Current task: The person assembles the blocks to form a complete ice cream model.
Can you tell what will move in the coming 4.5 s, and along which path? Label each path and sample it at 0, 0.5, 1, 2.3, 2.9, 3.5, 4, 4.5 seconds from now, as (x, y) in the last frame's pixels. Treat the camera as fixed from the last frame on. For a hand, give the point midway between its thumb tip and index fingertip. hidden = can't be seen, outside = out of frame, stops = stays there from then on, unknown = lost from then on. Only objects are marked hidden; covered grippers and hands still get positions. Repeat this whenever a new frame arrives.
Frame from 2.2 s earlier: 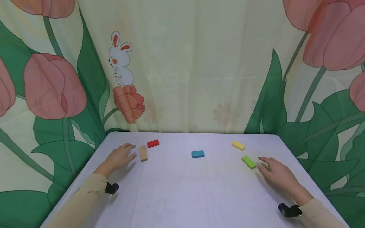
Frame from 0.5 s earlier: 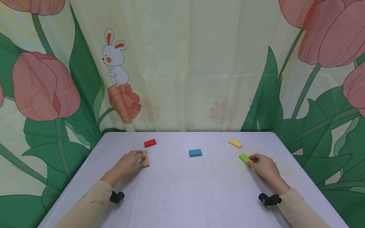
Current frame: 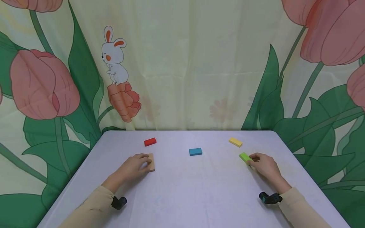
long plain wooden block: (151, 162) (163, 167) (172, 171) (190, 180) (193, 180) (198, 181) (201, 183) (202, 183)
green block: (246, 158) (246, 158) (243, 158) (232, 158) (227, 159) (221, 160) (216, 161) (210, 162)
left hand: (151, 167) (163, 171) (172, 176) (191, 186) (194, 187) (199, 187) (202, 190) (203, 190)
right hand: (253, 161) (253, 161) (250, 160) (238, 159) (233, 159) (227, 160) (221, 161) (216, 162)

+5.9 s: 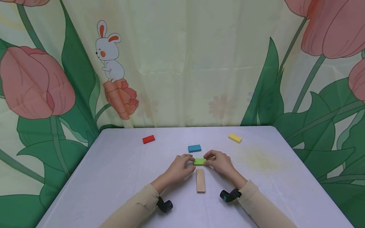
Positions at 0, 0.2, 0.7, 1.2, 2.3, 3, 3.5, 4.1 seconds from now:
left hand: (197, 165) (197, 165) (196, 167) (196, 169) (203, 184) stops
right hand: (207, 161) (206, 161) (206, 162) (205, 165) (205, 166) (206, 163) (205, 154) (204, 146)

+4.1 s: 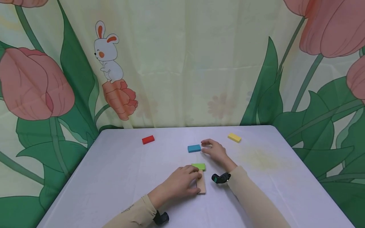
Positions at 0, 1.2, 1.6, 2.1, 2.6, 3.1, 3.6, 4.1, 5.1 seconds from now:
blue block: (194, 148) (195, 149) (195, 150) (195, 151) (195, 154) (196, 156) (196, 158) stops
left hand: (203, 184) (203, 185) (203, 185) (203, 186) (203, 185) (203, 185) (203, 186) (203, 185) (191, 158)
right hand: (204, 146) (200, 147) (201, 149) (201, 150) (201, 153) (202, 155) (202, 157) (202, 158) (206, 154)

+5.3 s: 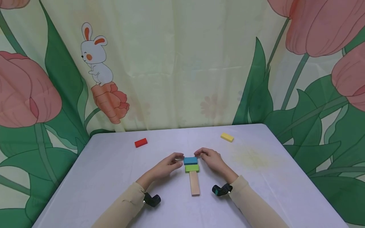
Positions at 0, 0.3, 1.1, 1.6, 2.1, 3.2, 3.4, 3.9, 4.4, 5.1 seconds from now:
yellow block: (227, 137) (227, 137) (227, 137) (227, 137) (227, 137) (227, 137) (227, 137) (226, 136) (226, 137) (220, 140)
left hand: (185, 160) (186, 161) (186, 163) (189, 166) (194, 173) stops
right hand: (200, 155) (200, 155) (198, 158) (198, 159) (199, 158) (225, 138) (228, 137) (232, 137) (233, 140) (228, 142)

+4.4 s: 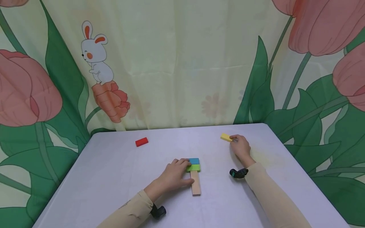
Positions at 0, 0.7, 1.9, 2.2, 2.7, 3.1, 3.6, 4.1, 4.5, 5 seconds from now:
yellow block: (227, 137) (221, 140) (205, 144) (200, 145) (195, 147) (191, 149) stops
left hand: (195, 174) (195, 174) (194, 174) (194, 174) (195, 174) (195, 174) (195, 174) (186, 152) (183, 146) (185, 149)
right hand: (235, 140) (229, 142) (213, 146) (207, 147) (202, 148) (198, 150) (198, 150) (200, 143) (200, 144) (200, 147)

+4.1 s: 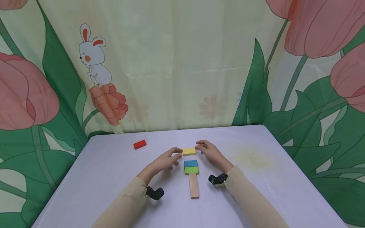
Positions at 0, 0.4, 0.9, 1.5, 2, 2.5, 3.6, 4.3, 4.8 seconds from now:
red block: (140, 144) (140, 144) (140, 144) (140, 144) (140, 144) (140, 144) (140, 144) (142, 144) (149, 144)
left hand: (185, 154) (182, 148) (183, 151) (183, 154) (183, 155) (179, 155) (137, 141) (137, 145) (145, 146)
right hand: (199, 145) (198, 146) (199, 149) (199, 150) (197, 154) (194, 165) (193, 173) unknown

